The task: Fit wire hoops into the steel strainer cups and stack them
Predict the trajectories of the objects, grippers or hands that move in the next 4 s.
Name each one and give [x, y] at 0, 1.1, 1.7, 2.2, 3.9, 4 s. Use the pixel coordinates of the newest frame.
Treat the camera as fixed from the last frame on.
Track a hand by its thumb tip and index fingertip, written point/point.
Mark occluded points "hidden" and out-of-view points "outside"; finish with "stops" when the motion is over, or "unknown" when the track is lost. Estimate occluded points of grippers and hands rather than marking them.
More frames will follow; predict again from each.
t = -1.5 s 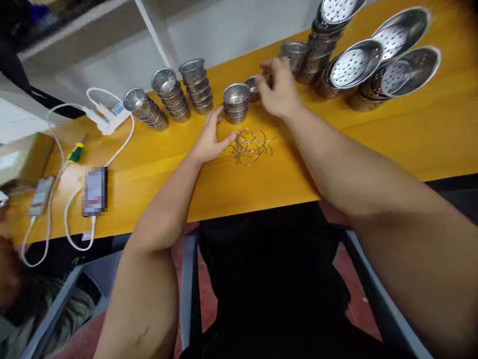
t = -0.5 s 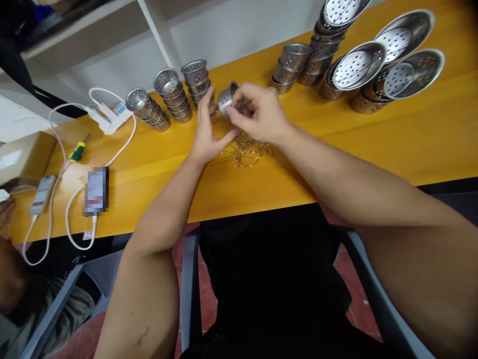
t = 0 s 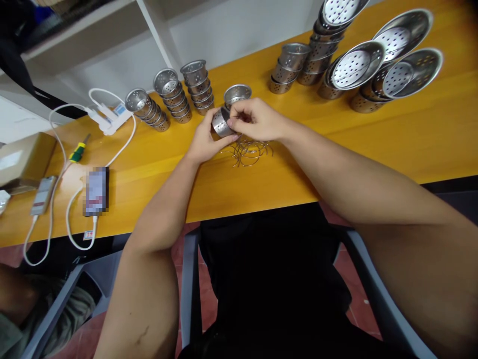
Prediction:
small steel strainer cup: [223, 123] [205, 112] [231, 80] [236, 82] [238, 88] [238, 88]
left hand: [234, 145]/[226, 110] [213, 122]/[202, 94] [221, 124]/[215, 89] [225, 128]/[220, 100] [226, 133]/[222, 111] [226, 133]/[223, 112]
right hand: [217, 129]/[236, 126] [225, 153]/[237, 143] [226, 106]/[229, 104] [230, 109]/[227, 108] [274, 64]/[279, 32] [290, 67]/[300, 32]

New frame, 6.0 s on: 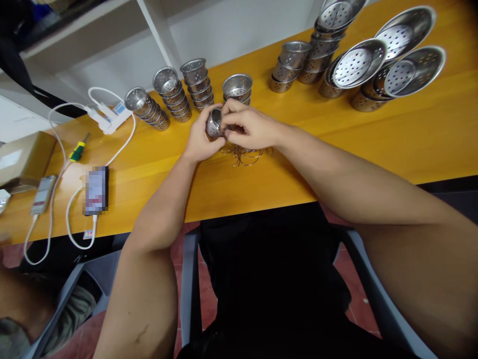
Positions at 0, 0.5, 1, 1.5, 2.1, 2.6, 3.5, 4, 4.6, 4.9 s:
small steel strainer cup: [238, 87] [238, 87] [238, 87] [238, 87] [238, 87] [238, 87] [232, 91] [232, 79] [233, 67] [233, 67]
stack of steel strainer cups: [240, 101] [240, 101] [240, 101] [240, 101] [240, 101] [240, 101] [233, 107] [232, 97] [232, 86] [232, 86]
small steel strainer cup: [215, 124] [217, 123] [217, 121] [205, 113] [214, 105] [235, 68] [231, 78] [232, 66] [232, 54] [232, 54]
left hand: [230, 138]/[223, 105] [228, 139]/[223, 109] [228, 141]/[223, 105] [217, 124]/[203, 99] [223, 129]/[207, 94] [225, 127]/[219, 103] [232, 138]/[227, 112] [230, 133]/[227, 120] stops
right hand: [220, 141]/[222, 136] [216, 136]/[229, 134] [215, 132]/[237, 130] [226, 142]/[239, 138] [217, 123]/[212, 116] [239, 81]/[234, 90] [226, 95]/[224, 82] [221, 128]/[223, 118] [250, 88]/[255, 63] [290, 78]/[288, 55]

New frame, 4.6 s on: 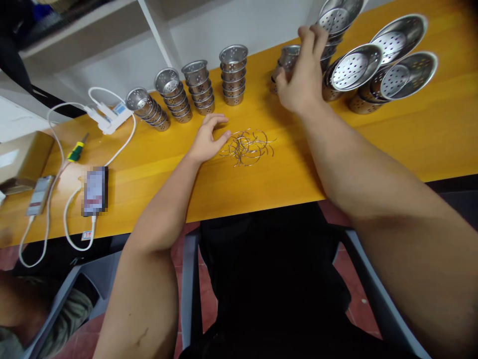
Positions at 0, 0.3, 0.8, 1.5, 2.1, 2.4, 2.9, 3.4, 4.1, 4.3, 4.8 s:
small steel strainer cup: [290, 56] [293, 57] [292, 57] [221, 98] [219, 122] [220, 122] [223, 123] [223, 123] [215, 116] [216, 114] [232, 113]
small steel strainer cup: [279, 73] [281, 74] [280, 75] [215, 118] [217, 137] [218, 138] [218, 142] [217, 141] [214, 134] stops
left hand: [228, 134]/[228, 121] [227, 134]/[228, 121] [228, 135]/[229, 122] [221, 123]/[212, 96] [221, 124]/[223, 120] [221, 125]/[222, 118] [220, 118]/[226, 122] [219, 119]/[225, 121] [206, 105]/[211, 116] [211, 107]/[215, 113] [209, 109]/[215, 113]
right hand: [251, 90]/[256, 66] [290, 80]/[288, 58] [287, 78]/[285, 67] [220, 118]/[227, 115] [224, 140]/[230, 132] [220, 133]/[230, 130] [223, 129]/[237, 127] [222, 123]/[237, 123] [224, 142]/[243, 136] [225, 125]/[239, 124] [229, 117]/[236, 120]

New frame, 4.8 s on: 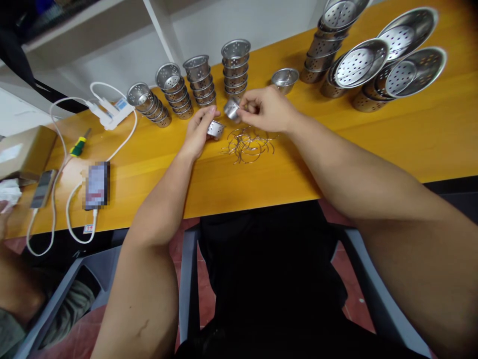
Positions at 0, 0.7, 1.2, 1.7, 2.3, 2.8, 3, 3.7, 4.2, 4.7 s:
small steel strainer cup: [236, 63] [236, 63] [233, 64] [225, 67] stops
small steel strainer cup: [236, 50] [236, 50] [233, 51] [225, 55] stops
small steel strainer cup: [233, 110] [258, 85] [256, 84] [249, 86] stops
small steel strainer cup: [215, 130] [217, 131] [217, 130] [216, 122] [220, 121] [220, 121] [220, 120] [213, 115] [217, 117] [259, 68]
left hand: [210, 105]/[217, 110] [214, 107]/[219, 113] [216, 109]/[219, 115] [229, 132]/[215, 108] [228, 137]/[224, 121] [226, 127]/[224, 121] [226, 129]/[224, 118] [214, 111]/[213, 112] [220, 118]/[220, 115] [221, 112]/[221, 114]
right hand: [231, 114]/[238, 117] [262, 96]/[262, 95] [255, 100]/[253, 96] [251, 94]/[247, 84] [219, 137]/[235, 134] [211, 124]/[236, 125] [210, 121]/[235, 123] [221, 142]/[238, 133] [219, 130]/[223, 126] [263, 79]/[258, 76]

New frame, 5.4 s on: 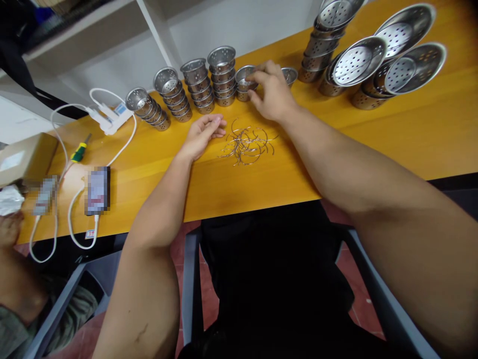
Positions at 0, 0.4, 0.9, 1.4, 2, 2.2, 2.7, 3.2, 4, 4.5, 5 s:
small steel strainer cup: [289, 76] [289, 76] [289, 76] [281, 80] [216, 109] [219, 119] [219, 121] [218, 121] [217, 116] [210, 114] [217, 111]
left hand: [222, 117]/[222, 119] [221, 118]/[221, 119] [221, 117]/[222, 119] [222, 118]/[222, 120] [215, 115]/[220, 115] [213, 112]/[217, 117] [218, 110]/[219, 119] [217, 110]/[219, 116] [210, 104]/[218, 113] [206, 105]/[207, 112] [220, 118]/[213, 112]
right hand: [248, 93]/[241, 82] [253, 90]/[244, 94] [250, 96]/[244, 99] [282, 97]/[278, 91] [209, 124]/[214, 119] [210, 132]/[213, 125] [212, 125]/[228, 128] [209, 119]/[229, 124] [218, 97]/[233, 113] [218, 144]/[234, 138] [219, 128]/[228, 109]

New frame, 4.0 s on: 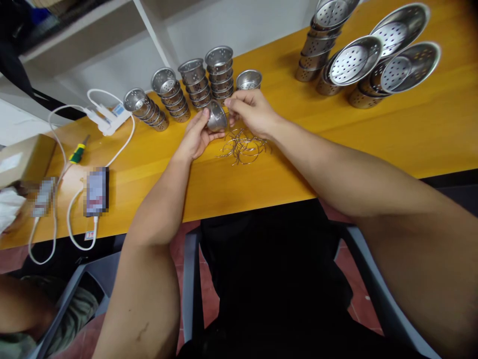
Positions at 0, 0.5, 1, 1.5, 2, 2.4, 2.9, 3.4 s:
small steel strainer cup: [249, 81] [249, 81] [249, 81] [249, 81] [249, 81] [244, 89] [243, 91] [249, 84]
small steel strainer cup: [215, 117] [208, 114] [216, 111] [240, 72] [252, 71] [248, 75] [247, 77] [254, 69]
left hand: [209, 104]/[216, 113] [204, 105]/[206, 112] [219, 118]/[212, 112] [222, 118]/[217, 113] [221, 124]/[221, 118] stops
right hand: [216, 97]/[232, 113] [216, 144]/[232, 138] [217, 128]/[226, 109] [235, 93]/[243, 85] [253, 89]/[252, 80] [246, 95]/[242, 75] [244, 92]/[239, 90] [257, 95]/[251, 57]

